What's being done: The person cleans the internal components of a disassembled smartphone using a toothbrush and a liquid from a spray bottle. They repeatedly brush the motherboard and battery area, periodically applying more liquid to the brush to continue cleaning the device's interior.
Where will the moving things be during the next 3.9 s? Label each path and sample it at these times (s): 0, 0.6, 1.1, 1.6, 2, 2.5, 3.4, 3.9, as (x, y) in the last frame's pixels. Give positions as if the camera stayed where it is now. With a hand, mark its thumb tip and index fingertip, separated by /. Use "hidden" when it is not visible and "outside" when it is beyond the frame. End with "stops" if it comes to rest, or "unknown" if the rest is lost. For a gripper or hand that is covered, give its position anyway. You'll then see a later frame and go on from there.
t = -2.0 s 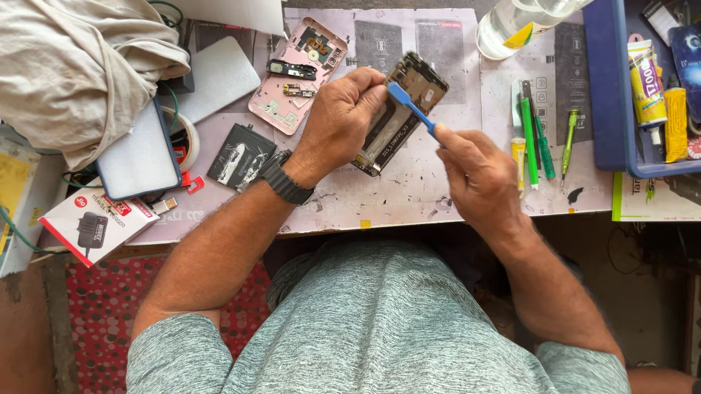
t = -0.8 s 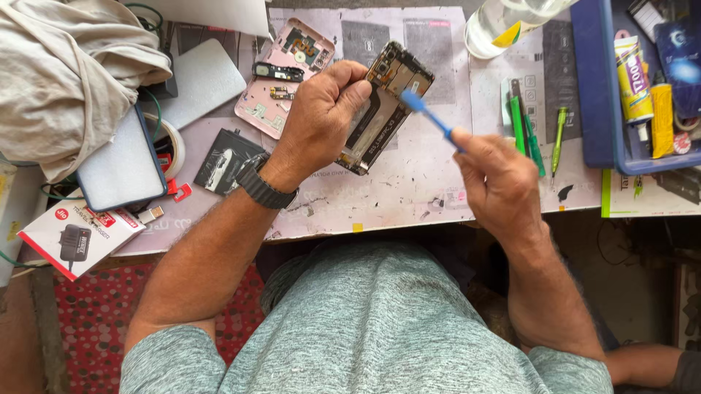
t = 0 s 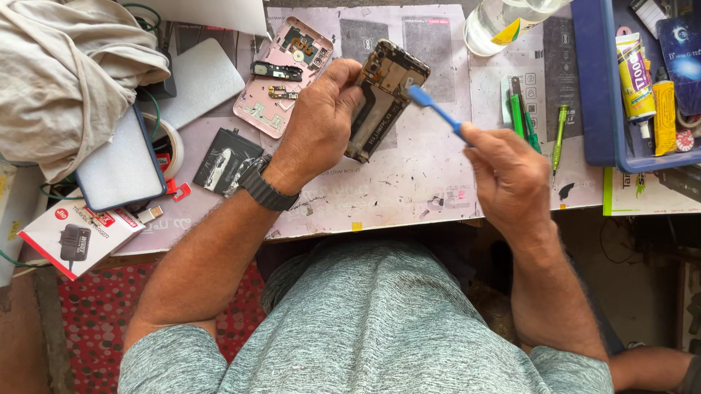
blue toothbrush: (453, 125) (440, 133) (448, 134) (431, 137) (432, 135) (432, 126) (436, 126) (448, 113)
left hand: (360, 85)/(368, 75) (388, 106)/(369, 88) (387, 107)/(367, 89) (384, 109)/(367, 89) (384, 108)/(365, 90) (386, 105)/(364, 87) (388, 97)/(366, 73) (391, 98)/(368, 75)
right hand: (463, 150)/(465, 126) (462, 152)/(456, 133) (462, 156)/(462, 134) (450, 161)/(444, 140) (446, 151)/(440, 131) (448, 145)/(443, 126) (458, 145)/(451, 125) (458, 135)/(453, 118)

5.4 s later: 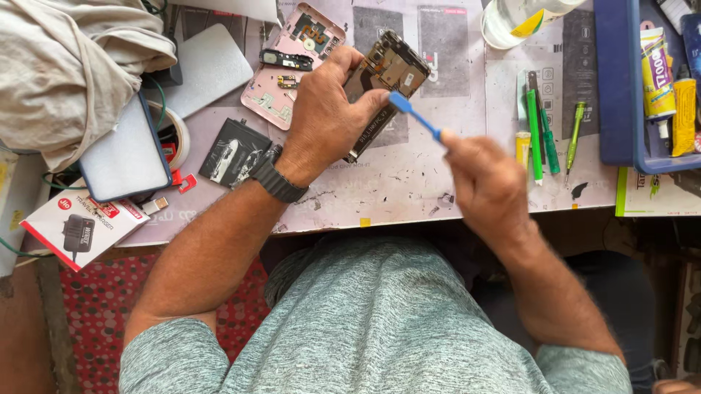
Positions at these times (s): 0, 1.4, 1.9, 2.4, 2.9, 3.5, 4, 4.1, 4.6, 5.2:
blue toothbrush: (434, 131) (441, 116) (442, 106) (433, 114) (430, 110) (438, 104) (448, 81) (454, 84) (438, 76) (442, 62)
left hand: (391, 92)/(369, 73) (394, 97)/(371, 80) (366, 75)/(369, 77) (368, 65)/(374, 73) (373, 69)/(385, 70) (372, 64)/(378, 66) stops
right hand: (444, 155)/(444, 131) (457, 135)/(451, 118) (454, 128)/(450, 109) (446, 136)/(444, 113) (440, 134)/(436, 107) (459, 125)/(451, 105) (466, 109)/(463, 85) (468, 106)/(466, 82) (466, 98)/(458, 74) (463, 85)/(449, 67)

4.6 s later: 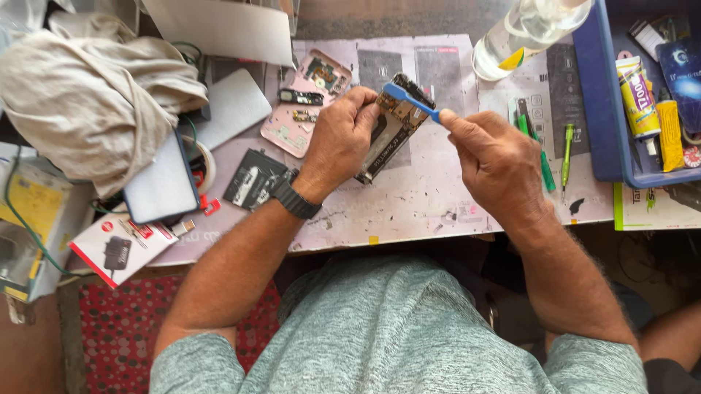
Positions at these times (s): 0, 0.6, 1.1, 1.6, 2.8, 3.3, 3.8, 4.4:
blue toothbrush: (432, 113) (434, 101) (433, 99) (435, 94) (428, 97) (441, 101) (446, 86) (464, 106)
right hand: (457, 131)/(448, 111) (454, 120)/(441, 106) (455, 110)/(446, 94) (460, 110)/(449, 94) (457, 108)/(444, 95) (464, 113)/(457, 99) (461, 102)/(456, 90) (478, 130)/(469, 120)

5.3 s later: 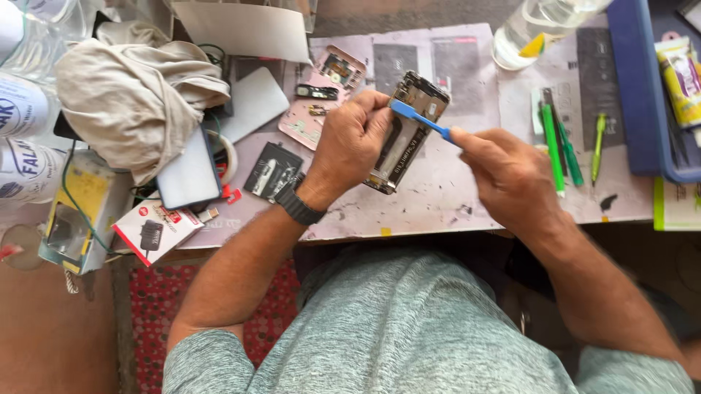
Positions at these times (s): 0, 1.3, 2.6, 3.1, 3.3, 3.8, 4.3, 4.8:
opened smartphone with exposed motherboard: (406, 134) (395, 130) (394, 133) (389, 128) (389, 130) (391, 130) (381, 122) (387, 127)
blue toothbrush: (442, 131) (430, 129) (431, 123) (441, 123) (451, 119) (452, 103) (438, 63) (434, 87)
left hand: (386, 105)/(389, 105) (381, 106)/(389, 102) (381, 111)/(390, 107) (373, 108)/(383, 103) (373, 108)/(381, 104) (375, 110)/(383, 105) (365, 101)/(371, 99) (371, 103)/(379, 98)
right hand: (461, 153)/(451, 130) (447, 152)/(440, 128) (454, 148)/(442, 127) (474, 139)/(460, 120) (477, 136)/(463, 119) (457, 128)/(459, 98) (445, 90)/(445, 65) (455, 100)/(442, 88)

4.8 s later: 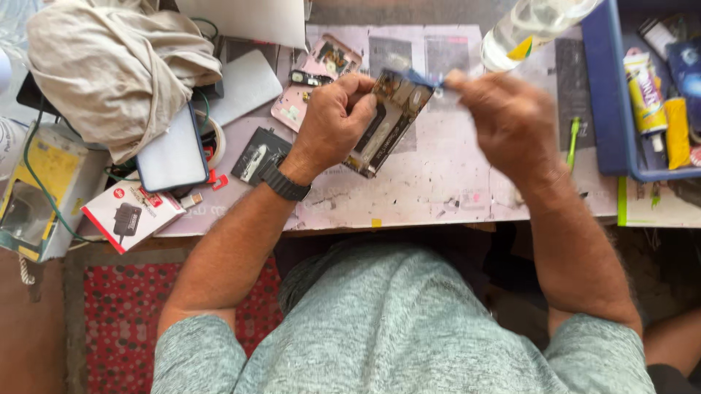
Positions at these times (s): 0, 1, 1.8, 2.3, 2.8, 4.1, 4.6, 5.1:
opened smartphone with exposed motherboard: (388, 121) (381, 121) (384, 117) (386, 116) (397, 119) (375, 119) (385, 140) (382, 145)
blue toothbrush: (436, 83) (471, 30) (447, 86) (428, 112) (425, 125) (425, 137) (430, 121) (423, 137)
left hand: (374, 96)/(381, 93) (373, 96)/(379, 89) (364, 96)/(371, 92) (369, 91)/(379, 87) (378, 98)/(389, 96) (356, 98)/(364, 95) (370, 123)/(380, 119) (367, 124)/(378, 123)
right hand: (456, 97)/(444, 84) (451, 30)/(406, 19) (459, 109)/(461, 87) (439, 132)/(436, 105) (434, 144)/(435, 117) (440, 157)/(440, 131) (447, 139)/(443, 115) (436, 157)/(432, 130)

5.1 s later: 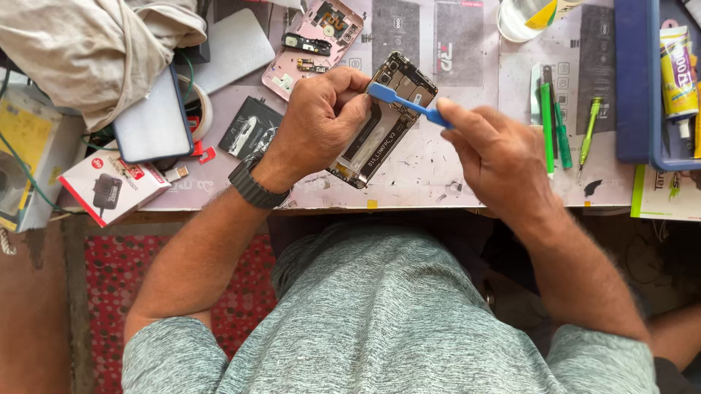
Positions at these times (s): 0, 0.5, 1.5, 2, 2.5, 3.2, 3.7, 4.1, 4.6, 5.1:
opened smartphone with exposed motherboard: (382, 120) (379, 114) (372, 110) (366, 115) (369, 108) (361, 103) (354, 96) (360, 93) (368, 97) (367, 104)
blue toothbrush: (428, 113) (412, 125) (451, 118) (463, 121) (444, 132) (479, 36) (428, 117) (431, 121) (430, 131) (433, 141)
left hand: (367, 96)/(378, 96) (364, 93)/(373, 91) (353, 84)/(362, 76) (381, 107)/(360, 92) (386, 108)/(366, 84) (375, 105)/(354, 78) (374, 91)/(352, 67) (375, 90)/(355, 67) (382, 93)/(358, 73) (384, 98)/(361, 79)
right hand: (441, 136)/(439, 105) (425, 153)/(426, 122) (455, 137)/(455, 110) (465, 141)/(464, 121) (450, 153)/(450, 126) (506, 33)/(440, 31) (444, 144)/(437, 111) (445, 145)/(435, 113) (442, 155)/(440, 123) (442, 163)/(439, 131)

